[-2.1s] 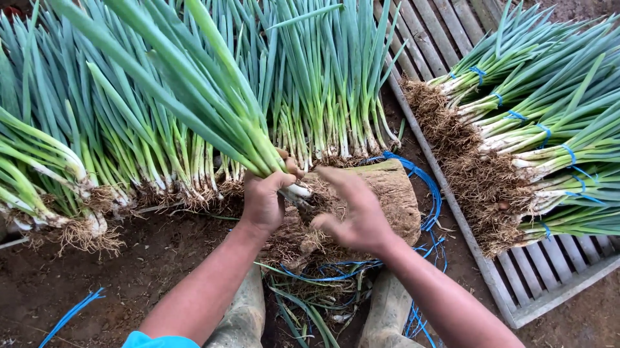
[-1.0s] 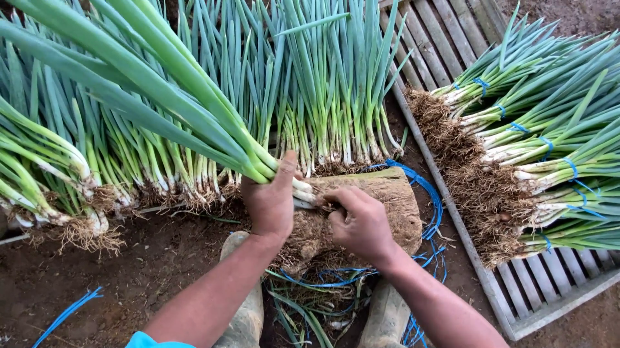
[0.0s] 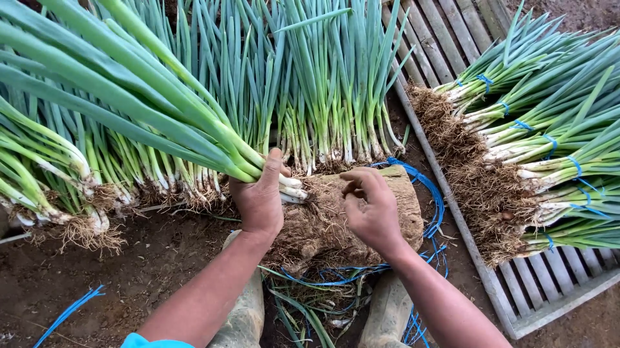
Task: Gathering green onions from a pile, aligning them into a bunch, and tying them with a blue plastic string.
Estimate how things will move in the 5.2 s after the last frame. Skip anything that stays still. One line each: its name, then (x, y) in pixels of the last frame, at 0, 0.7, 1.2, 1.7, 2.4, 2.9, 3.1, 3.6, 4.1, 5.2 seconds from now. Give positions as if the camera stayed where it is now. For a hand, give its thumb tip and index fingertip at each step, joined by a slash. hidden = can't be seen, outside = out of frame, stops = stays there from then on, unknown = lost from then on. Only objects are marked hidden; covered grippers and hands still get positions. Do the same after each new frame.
bunch of green onions: (199, 133) (190, 127) (248, 138) (258, 143) (256, 147) (208, 135) (204, 134) (186, 136) stops
left hand: (276, 151)/(270, 156) (263, 159)/(248, 151) (312, 186)/(302, 173) (326, 191)/(321, 177) (322, 200)/(318, 185) (286, 175)/(279, 176) (281, 172)/(278, 175) (260, 162)/(258, 167) (268, 163)/(265, 167) (276, 176)/(269, 180)
right hand: (349, 193)/(343, 178) (328, 238)/(352, 180) (346, 237)/(334, 222) (348, 244)/(353, 213) (356, 241)/(353, 227) (356, 232)/(365, 197) (314, 227)/(306, 198) (305, 211)/(307, 212) (320, 199)/(302, 196) (339, 219)/(339, 215)

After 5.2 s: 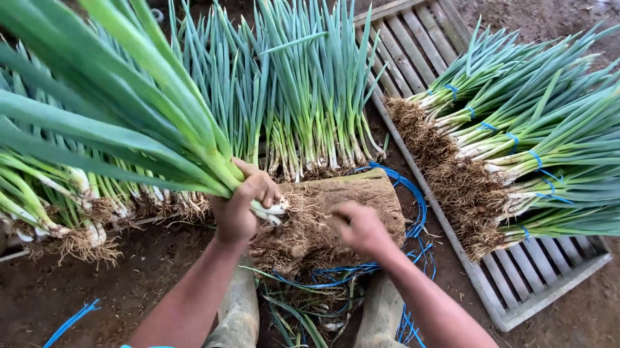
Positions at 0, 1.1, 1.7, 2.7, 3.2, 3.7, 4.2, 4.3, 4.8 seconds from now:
bunch of green onions: (184, 145) (235, 152) (199, 143) (172, 141) (189, 142) (157, 144) (193, 142) (197, 145) (206, 147)
left hand: (263, 178)/(258, 182) (295, 206)/(287, 201) (265, 202)/(260, 194) (241, 193)/(236, 182) (260, 187)/(252, 179) (238, 173)/(225, 168) (264, 179)/(253, 174) (268, 180)/(257, 176) (277, 180)/(265, 176)
right hand: (327, 223)/(327, 219) (311, 212)/(309, 209) (328, 204)/(318, 192) (326, 210)/(319, 203) (311, 219)/(308, 215) (311, 250)/(309, 246) (313, 209)/(305, 201) (313, 210)/(306, 203) (318, 207)/(313, 206)

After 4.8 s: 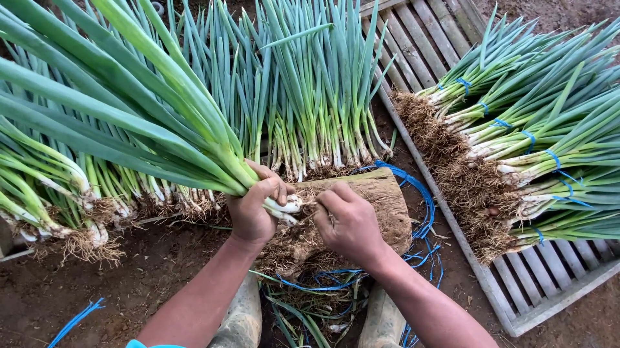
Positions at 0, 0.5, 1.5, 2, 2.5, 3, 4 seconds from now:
bunch of green onions: (201, 147) (158, 142) (193, 138) (155, 128) (168, 125) (152, 120) (162, 114)
left hand: (277, 180)/(264, 176) (242, 166)/(226, 156) (273, 165)/(259, 163) (237, 147)/(221, 140) (254, 146)/(240, 139) (234, 136)/(223, 131) (243, 136)/(230, 130)
right hand: (320, 207)/(315, 206) (327, 213)/(325, 219) (324, 198)/(320, 194) (312, 221)/(308, 217) (315, 199)/(308, 191) (315, 204)/(322, 208) (326, 189)/(324, 186)

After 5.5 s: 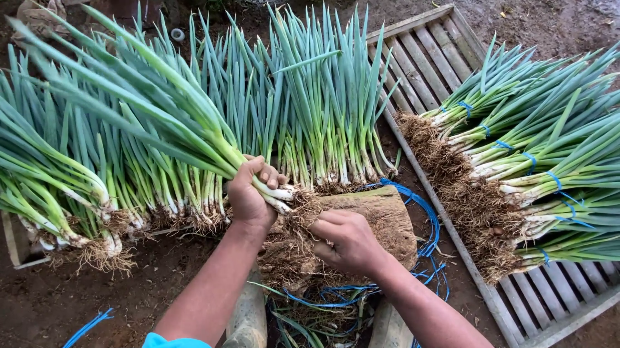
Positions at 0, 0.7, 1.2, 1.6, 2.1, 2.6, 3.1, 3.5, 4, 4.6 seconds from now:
bunch of green onions: (199, 135) (196, 157) (159, 154) (180, 160) (187, 157) (160, 160) (190, 161) (167, 160) (189, 159) (195, 145)
left hand: (261, 161)/(254, 157) (273, 172)/(257, 163) (234, 156)/(229, 163) (255, 166)/(253, 172) (253, 170)/(251, 171) (232, 166)/(231, 176) (260, 172)/(255, 180) (230, 161)/(233, 170) (253, 169)/(253, 178) (252, 175)/(245, 182)
right hand: (309, 242)/(321, 239) (324, 205)/(324, 208) (301, 259)/(303, 259) (301, 232)/(291, 227) (310, 248)/(320, 262) (293, 265)/(298, 253) (313, 243)/(319, 246) (305, 269)/(307, 265) (316, 238)/(308, 245) (306, 264)/(309, 279)

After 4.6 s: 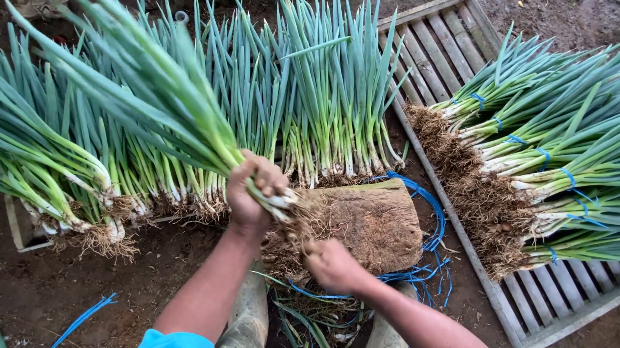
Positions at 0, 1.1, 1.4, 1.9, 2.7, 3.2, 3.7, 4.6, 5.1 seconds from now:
bunch of green onions: (199, 130) (199, 137) (212, 142) (189, 133) (192, 144) (215, 142) (256, 177) (163, 136) (180, 136)
left hand: (257, 163)/(250, 170) (256, 197)/(254, 187) (266, 203)/(264, 194) (264, 191)/(256, 191) (250, 181)/(242, 175) (279, 179)/(274, 179) (326, 212)/(312, 222) (225, 169)/(216, 164) (234, 172)/(227, 168)
right hand: (309, 255)/(312, 270) (324, 222)/(316, 211) (310, 228)/(305, 224) (336, 206)/(333, 203) (294, 237)/(296, 212) (307, 277)/(303, 277) (330, 227)/(329, 217) (335, 166)/(344, 159) (327, 161)/(330, 155)

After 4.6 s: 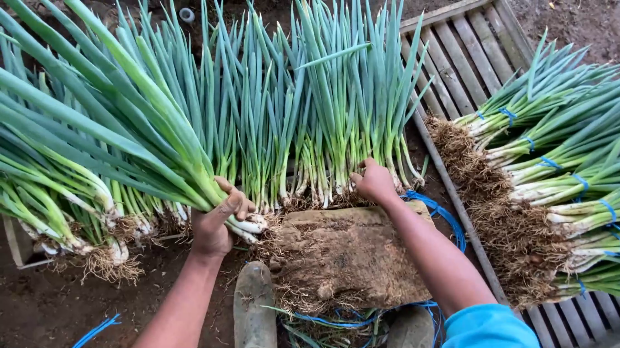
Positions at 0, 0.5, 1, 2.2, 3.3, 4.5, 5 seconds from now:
bunch of green onions: (170, 159) (188, 160) (245, 160) (333, 192) (267, 174) (255, 180) (238, 179)
few loose green onions: (345, 121) (339, 119) (358, 140) hidden hidden hidden hidden
left hand: (236, 194)/(227, 188) (247, 198)/(239, 193) (299, 203)/(295, 196) (386, 253)/(373, 223) (328, 221)/(325, 210) (312, 223)/(301, 208) (290, 215)/(280, 205)
right hand: (348, 179)/(358, 171) (342, 178)/(345, 170) (364, 209)/(365, 195) (374, 281)/(378, 248) (325, 242)/(328, 228) (315, 269)/(319, 242) (342, 215)/(335, 211)

